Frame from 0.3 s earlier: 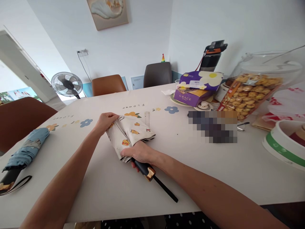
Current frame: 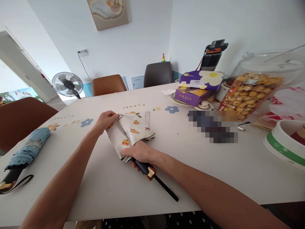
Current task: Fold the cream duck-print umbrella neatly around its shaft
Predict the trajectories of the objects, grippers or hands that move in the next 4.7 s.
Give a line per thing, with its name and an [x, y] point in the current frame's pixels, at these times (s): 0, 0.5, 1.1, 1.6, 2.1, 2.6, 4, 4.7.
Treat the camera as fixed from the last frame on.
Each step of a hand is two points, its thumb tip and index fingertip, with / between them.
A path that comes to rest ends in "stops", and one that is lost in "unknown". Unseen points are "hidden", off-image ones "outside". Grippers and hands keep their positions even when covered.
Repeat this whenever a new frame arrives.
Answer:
left hand: [120, 115]/[117, 117] [120, 111]/[118, 109] [124, 111]/[123, 107] [114, 103]/[113, 101] [112, 104]/[111, 103] [111, 106]/[110, 107] unknown
right hand: [123, 154]/[128, 154] [122, 154]/[127, 153] [122, 154]/[126, 152] [122, 154]/[126, 153] [122, 149]/[127, 150] stops

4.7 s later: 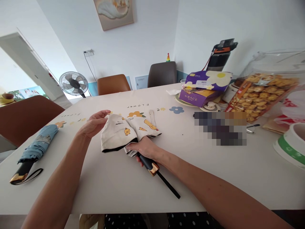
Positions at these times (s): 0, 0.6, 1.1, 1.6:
left hand: [108, 119]/[110, 112] [106, 118]/[107, 113] [102, 116]/[102, 111] [115, 120]/[113, 122]

